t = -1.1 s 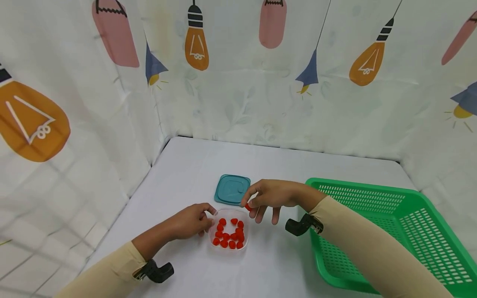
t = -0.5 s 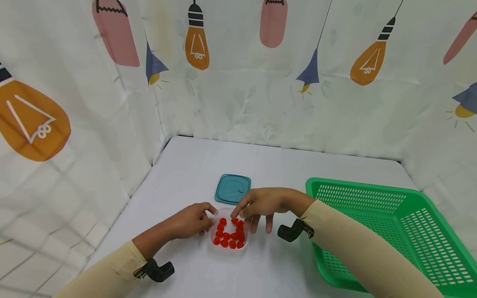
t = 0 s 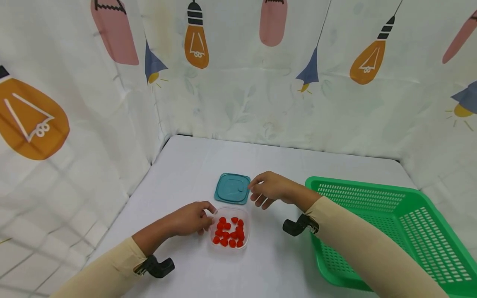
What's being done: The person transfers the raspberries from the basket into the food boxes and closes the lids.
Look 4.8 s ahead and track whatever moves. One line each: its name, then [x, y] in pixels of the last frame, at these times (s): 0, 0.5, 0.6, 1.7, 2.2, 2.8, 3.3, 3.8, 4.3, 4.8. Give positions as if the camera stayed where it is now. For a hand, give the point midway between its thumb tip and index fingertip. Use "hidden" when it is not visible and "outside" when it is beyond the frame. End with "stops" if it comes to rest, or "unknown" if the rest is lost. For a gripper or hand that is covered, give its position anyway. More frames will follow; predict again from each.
left hand: [207, 223] [201, 204] [200, 197] [208, 190] [208, 191] [210, 186] [210, 183] [210, 184] [210, 185] [207, 189]

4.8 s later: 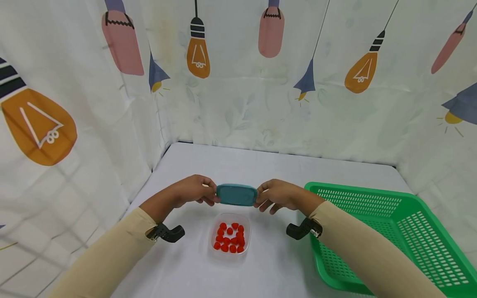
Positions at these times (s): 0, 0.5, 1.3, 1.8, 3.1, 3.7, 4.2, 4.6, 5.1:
teal square lid: [237, 195] [235, 204] [235, 213] [233, 218] [230, 230] stops
left hand: [209, 195] [209, 199] [211, 205] [209, 209] [206, 221] [206, 224] [208, 219] [216, 231] [219, 235]
right hand: [248, 201] [247, 205] [246, 209] [244, 212] [242, 225] [242, 228] [239, 228] [232, 253] [230, 260]

